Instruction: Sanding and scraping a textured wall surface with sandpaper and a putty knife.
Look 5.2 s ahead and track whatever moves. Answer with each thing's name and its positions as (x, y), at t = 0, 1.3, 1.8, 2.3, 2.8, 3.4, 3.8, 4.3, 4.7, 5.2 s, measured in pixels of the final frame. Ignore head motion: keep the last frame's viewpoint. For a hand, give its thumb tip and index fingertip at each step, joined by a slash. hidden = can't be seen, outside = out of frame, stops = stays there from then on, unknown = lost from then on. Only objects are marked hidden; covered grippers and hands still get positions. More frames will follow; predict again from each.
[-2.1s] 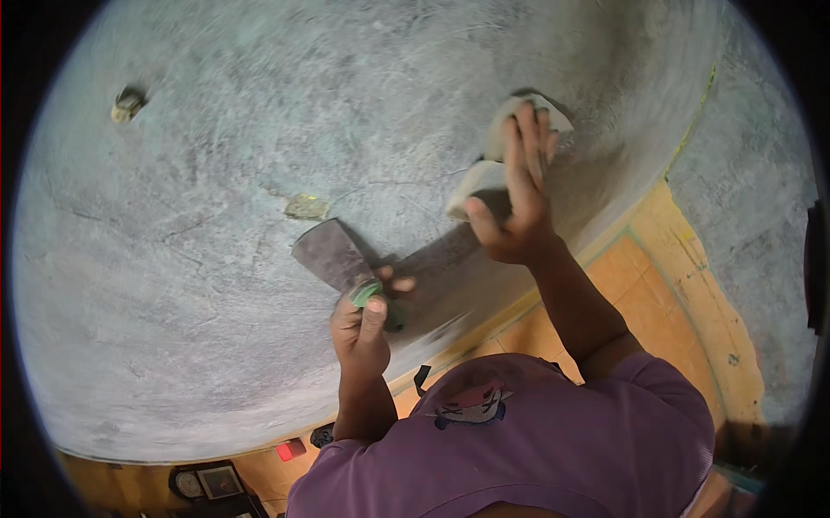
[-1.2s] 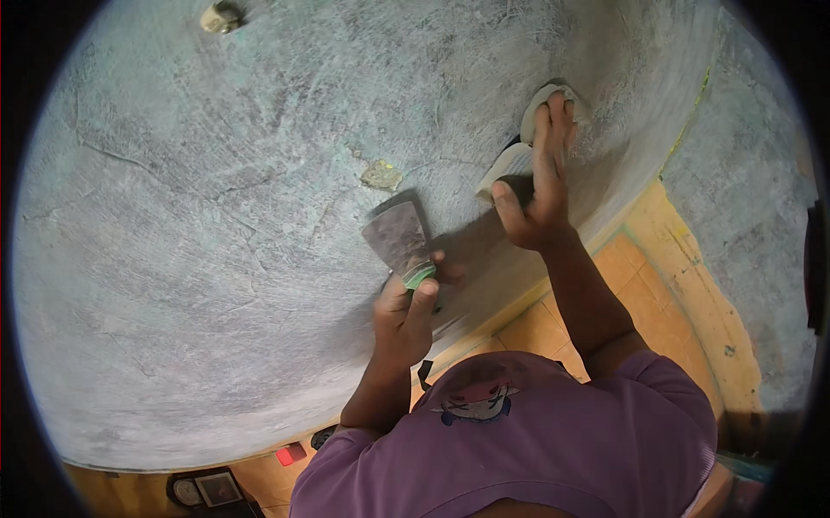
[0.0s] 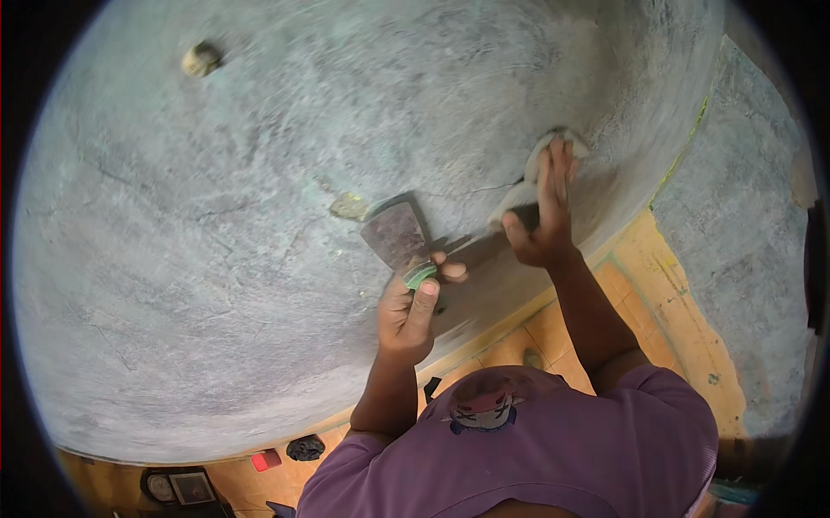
putty knife with green handle: (407, 254) (463, 220) (470, 212) (490, 199) (512, 184) (532, 173) (541, 164) (550, 161) (549, 163) (559, 172)
folded sheet of sandpaper: (534, 180) (571, 159) (580, 140) (587, 132) (591, 137) (604, 150) (605, 149) (619, 141) (614, 142) (624, 140)
left hand: (426, 285)/(437, 259) (481, 248)/(487, 228) (493, 242)/(497, 223) (514, 227)/(513, 212) (533, 212)/(533, 199) (552, 201)/(549, 189) (564, 190)/(556, 179) (570, 187)/(565, 176) (572, 187)/(564, 176) (577, 193)/(572, 182)
right hand: (502, 218)/(534, 156) (541, 191)/(570, 137) (551, 174)/(583, 121) (568, 163)/(595, 114) (574, 164)/(596, 117) (588, 172)/(604, 131) (592, 167)/(605, 125) (603, 160)/(619, 121) (600, 162)/(611, 122) (607, 160)/(627, 122)

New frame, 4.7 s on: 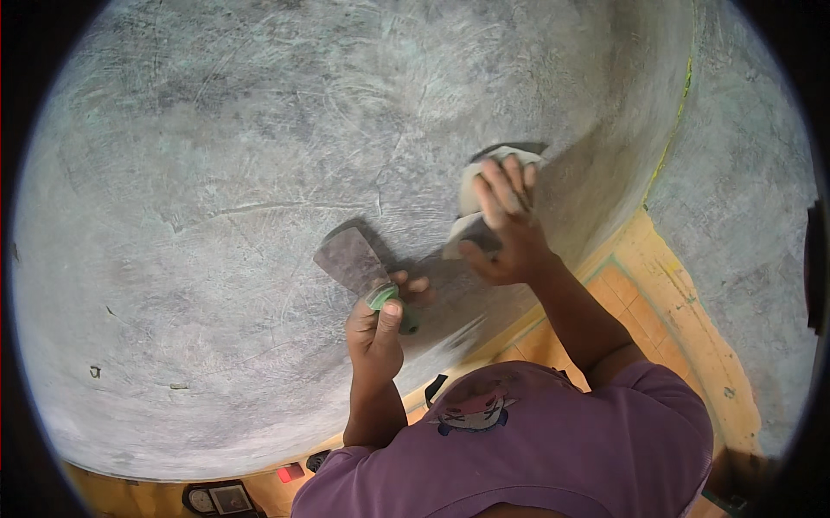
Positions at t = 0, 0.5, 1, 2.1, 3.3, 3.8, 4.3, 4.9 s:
putty knife with green handle: (366, 276) (389, 278) (411, 271) (439, 216) (487, 177) (506, 165) (526, 150) (550, 132)
folded sheet of sandpaper: (485, 205) (505, 195) (495, 189) (529, 150) (577, 103) (580, 115) (588, 113) (613, 113)
left hand: (392, 304)/(402, 278) (406, 306)/(416, 281) (420, 302)/(435, 277) (465, 248)/(470, 224) (510, 209)/(514, 194) (531, 194)/(528, 182) (551, 176)/(548, 167) (575, 158)/(571, 151)
right hand: (465, 239)/(474, 176) (479, 232)/(508, 163) (472, 225)/(512, 151) (517, 187)/(540, 116) (562, 137)/(588, 81) (566, 148)/(583, 91) (580, 142)/(589, 88) (598, 139)/(609, 92)

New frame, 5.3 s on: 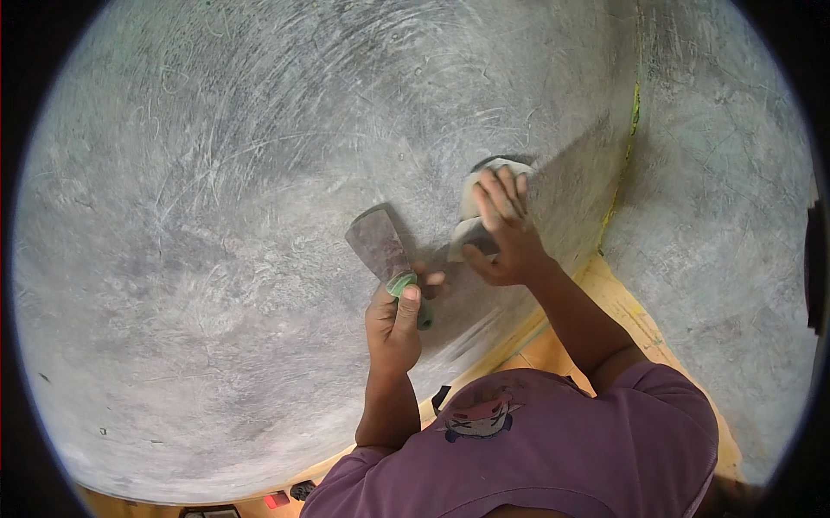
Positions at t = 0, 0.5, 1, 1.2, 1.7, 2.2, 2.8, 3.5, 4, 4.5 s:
putty knife with green handle: (389, 262) (399, 255) (393, 256) (391, 260) (399, 259) (415, 269) (418, 262) (429, 234) (445, 218) (458, 209)
folded sheet of sandpaper: (481, 210) (495, 200) (505, 183) (487, 169) (482, 178) (481, 195) (501, 197) (498, 169) (514, 168) (530, 168)
left hand: (410, 288)/(420, 270) (419, 283)/(427, 262) (419, 283)/(427, 261) (417, 286)/(426, 265) (421, 286)/(428, 264) (430, 292)/(441, 269) (435, 287)/(444, 264) (453, 258)/(461, 240) (472, 242)/(477, 225) (482, 233)/(487, 217)
right hand: (468, 240)/(479, 178) (474, 238)/(490, 171) (485, 221)/(497, 158) (472, 214)/(486, 146) (469, 220)/(479, 152) (466, 234)/(488, 163) (482, 234)/(502, 167) (489, 206)/(500, 141) (507, 200)/(514, 139) (520, 200)/(523, 144)

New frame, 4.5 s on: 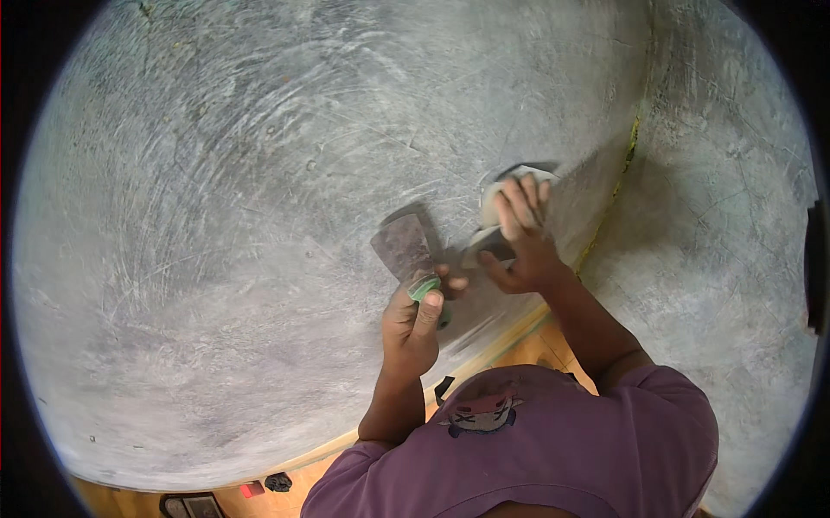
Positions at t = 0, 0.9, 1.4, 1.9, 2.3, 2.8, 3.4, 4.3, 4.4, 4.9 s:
putty knife with green handle: (411, 264) (449, 236) (474, 220) (491, 209) (496, 206) (493, 203) (491, 202) (488, 223) (485, 228) (483, 230)
folded sheet of sandpaper: (499, 219) (531, 198) (560, 176) (574, 157) (572, 165) (581, 149) (573, 143) (570, 146) (564, 169) (562, 178)
left hand: (433, 295)/(443, 273) (469, 269)/(476, 248) (495, 251)/(498, 232) (512, 237)/(514, 221) (517, 232)/(518, 218) (520, 226)/(518, 211) (518, 224)/(518, 208) (509, 249)/(512, 232) (505, 255)/(509, 237) (501, 257)/(507, 239)
right hand: (484, 251)/(495, 191) (512, 229)/(531, 171) (538, 207)/(554, 151) (550, 192)/(566, 136) (551, 200)/(561, 145) (564, 182)/(573, 128) (559, 182)/(569, 123) (550, 182)/(576, 123) (545, 200)/(568, 140) (546, 204)/(572, 145)

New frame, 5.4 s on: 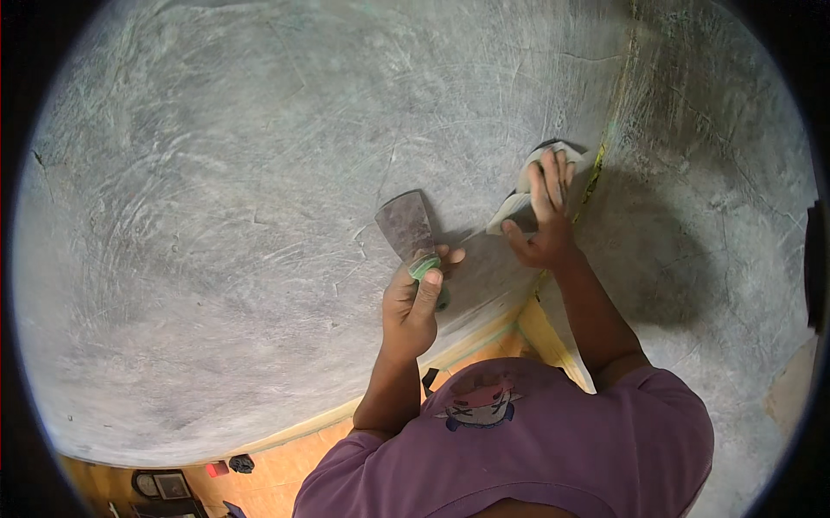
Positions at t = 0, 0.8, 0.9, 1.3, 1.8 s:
putty knife with green handle: (415, 243) (443, 228) (441, 226) (444, 222) (475, 192)
folded sheet of sandpaper: (529, 189) (523, 181) (542, 169) (536, 172) (526, 146)
left hand: (434, 275)/(444, 253) (467, 258)/(471, 234) (467, 257)/(471, 232) (473, 251)/(472, 226) (509, 220)/(504, 193)
right hand: (505, 219)/(529, 159) (510, 216)/(516, 157) (521, 203)/(538, 143) (518, 210)/(527, 149) (518, 190)/(520, 139)

